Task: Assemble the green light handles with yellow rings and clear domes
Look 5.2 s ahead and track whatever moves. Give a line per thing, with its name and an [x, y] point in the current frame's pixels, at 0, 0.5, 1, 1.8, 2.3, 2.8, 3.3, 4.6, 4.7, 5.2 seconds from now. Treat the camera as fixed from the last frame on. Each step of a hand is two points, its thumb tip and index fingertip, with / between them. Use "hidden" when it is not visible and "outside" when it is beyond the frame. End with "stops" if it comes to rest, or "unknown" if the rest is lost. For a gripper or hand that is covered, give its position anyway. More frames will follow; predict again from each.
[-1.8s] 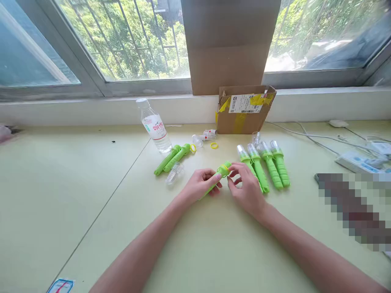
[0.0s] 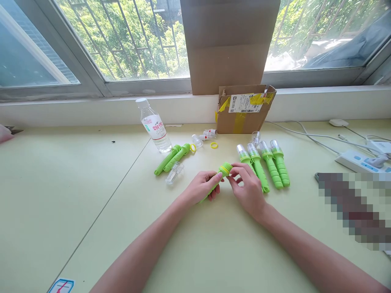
green light handle with yellow ring: [216, 181] [213, 185] [212, 182] [231, 185] stops
left hand: [224, 174]/[225, 185] [219, 170]/[222, 188] [216, 168]/[222, 186] [228, 180]/[227, 183] [226, 183]/[227, 182] [225, 182]/[221, 189] [225, 182]/[221, 189] [214, 163]/[214, 166] [214, 160]/[214, 162] [215, 146]/[214, 140]
right hand: [230, 175]/[229, 177] [230, 177]/[230, 178] [230, 176]/[231, 176] [228, 176]/[227, 162] stops

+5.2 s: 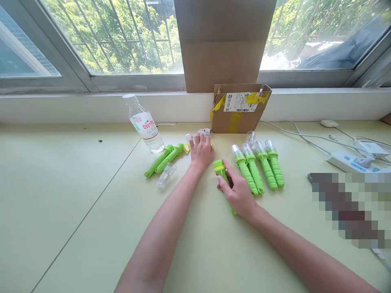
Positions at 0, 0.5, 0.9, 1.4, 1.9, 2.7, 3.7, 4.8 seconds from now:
green light handle with yellow ring: [225, 184] [224, 184] [224, 184] [225, 184] [228, 183] [231, 185] [241, 184] [237, 180]
small white light module: [198, 137] [198, 138] [198, 138] [203, 142] [221, 152] [223, 151] [249, 157] [238, 151]
clear plastic dome: [189, 138] [189, 138] [189, 138] [189, 138] [189, 138] [189, 138] [193, 141] [212, 131]
left hand: [210, 146]/[209, 140] [211, 146]/[207, 136] [207, 145]/[206, 140] [211, 148]/[213, 141] [222, 146]/[219, 141] [223, 148]/[227, 148] [206, 150]/[201, 145] [220, 128]/[209, 117]
right hand: [220, 178]/[222, 160] [220, 179]/[222, 160] [220, 178]/[222, 159] [219, 178]/[222, 159] [224, 173]/[226, 157] [223, 171]/[222, 167] [228, 178]/[231, 191] [225, 177]/[229, 186]

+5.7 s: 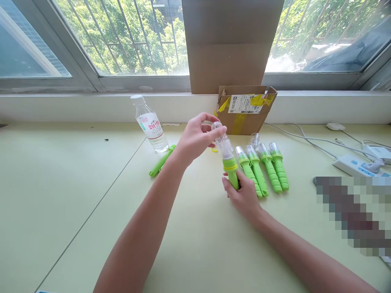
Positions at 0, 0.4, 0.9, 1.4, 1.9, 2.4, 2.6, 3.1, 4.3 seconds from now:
small white light module: [227, 150] [227, 152] [215, 156] [216, 156] [216, 154] [217, 153] [218, 153] [218, 152] [223, 153]
clear plastic dome: [219, 133] [224, 146] [212, 151] [213, 151] [213, 150] [214, 148] [215, 148] [215, 148] [220, 148]
left hand: [229, 129]/[222, 125] [233, 145]/[227, 138] [222, 150]/[212, 147] [223, 149]/[214, 147] [223, 146]/[215, 143] [225, 145]/[216, 141] [225, 145]/[216, 140] [225, 143]/[217, 141] [232, 134]/[224, 135]
right hand: [224, 180]/[224, 179] [224, 177]/[231, 185] [222, 182]/[225, 177] [221, 181]/[227, 175] [220, 180]/[224, 172] [220, 179]/[226, 175] [223, 178]/[227, 179] [223, 177]/[229, 178] [226, 175]/[230, 175]

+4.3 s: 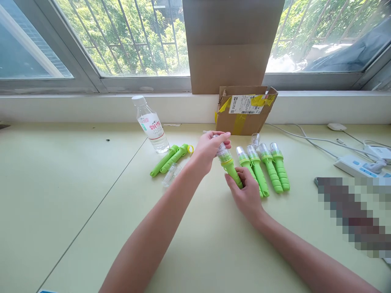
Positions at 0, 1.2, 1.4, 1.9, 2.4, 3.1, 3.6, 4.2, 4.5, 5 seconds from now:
green light handle with yellow ring: [235, 177] [231, 182] [230, 180] [231, 181] [232, 180] [229, 178] [227, 181] [230, 178] [233, 178] [232, 182]
left hand: [233, 135]/[225, 136] [237, 139]/[223, 150] [236, 132]/[227, 148] [239, 138]/[226, 151] [241, 132]/[233, 147] [241, 133]/[233, 146] [229, 140]/[219, 152] [238, 140]/[225, 149] [239, 131]/[231, 150] [247, 140]/[232, 149]
right hand: [227, 176]/[231, 176] [217, 187]/[232, 192] [219, 183]/[231, 190] [219, 184]/[235, 192] [221, 181]/[231, 190] [217, 182]/[227, 189] [212, 191]/[226, 194] [217, 187]/[228, 189] [224, 182]/[233, 188] [218, 186]/[230, 191]

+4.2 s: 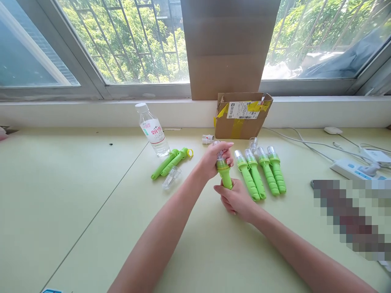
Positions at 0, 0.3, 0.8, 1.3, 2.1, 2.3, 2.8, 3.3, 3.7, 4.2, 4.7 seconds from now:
green light handle with yellow ring: [227, 181] [230, 181] [229, 185] [224, 187] [227, 178] [228, 175] [234, 175] [237, 175] [238, 179] stops
small white light module: hidden hidden hidden hidden [217, 159] [221, 158] [228, 158] stops
clear plastic dome: [219, 153] [219, 149] [225, 154] [215, 157] [216, 159] [221, 157] [228, 157] stops
left hand: [235, 144]/[222, 153] [235, 136]/[228, 154] [243, 145]/[229, 153] [231, 143]/[220, 157] [215, 161]/[214, 158] [217, 164]/[217, 163] [219, 167]/[219, 166] [219, 167]/[218, 158] [219, 167]/[218, 155] [219, 167]/[217, 156] [219, 166]/[212, 155]
right hand: [216, 189]/[226, 192] [222, 185]/[231, 191] [216, 189]/[228, 193] [213, 190]/[222, 198] [233, 193]/[220, 178] [230, 193]/[221, 182] [221, 189]/[221, 182] [221, 188]/[223, 180] [217, 192]/[219, 179] [216, 198]/[214, 192] [216, 197]/[214, 192]

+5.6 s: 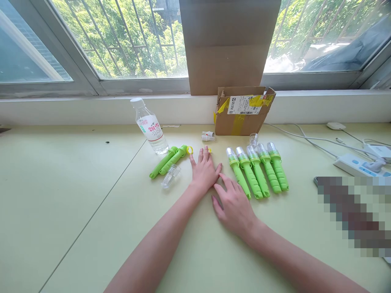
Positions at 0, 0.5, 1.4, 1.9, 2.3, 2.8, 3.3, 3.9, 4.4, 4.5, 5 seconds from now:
yellow ring: [208, 151] [211, 158] [217, 174] [218, 173] [220, 172] [215, 176] [217, 176] [222, 170] [219, 171] [220, 172] [225, 171]
green light handle: [173, 160] [173, 160] [173, 160] [173, 160] [173, 160] [173, 160] [173, 160] [173, 160] [171, 162] [172, 162] [189, 154]
left hand: [220, 163]/[213, 153] [220, 164]/[214, 153] [225, 167]/[223, 162] [223, 168]/[220, 170] [222, 168]/[217, 174] [222, 167]/[217, 172] [218, 161]/[219, 169] [212, 154]/[212, 159] [189, 159]/[188, 148] [189, 159]/[188, 147] [201, 156]/[204, 146]
right hand: [217, 196]/[214, 190] [217, 195]/[214, 189] [217, 196]/[212, 179] [218, 195]/[215, 178] [219, 195]/[217, 173] [218, 195]/[214, 180] [218, 195]/[215, 177] [219, 194]/[221, 169] [218, 195]/[218, 170] [218, 195]/[218, 170] [219, 193]/[222, 169]

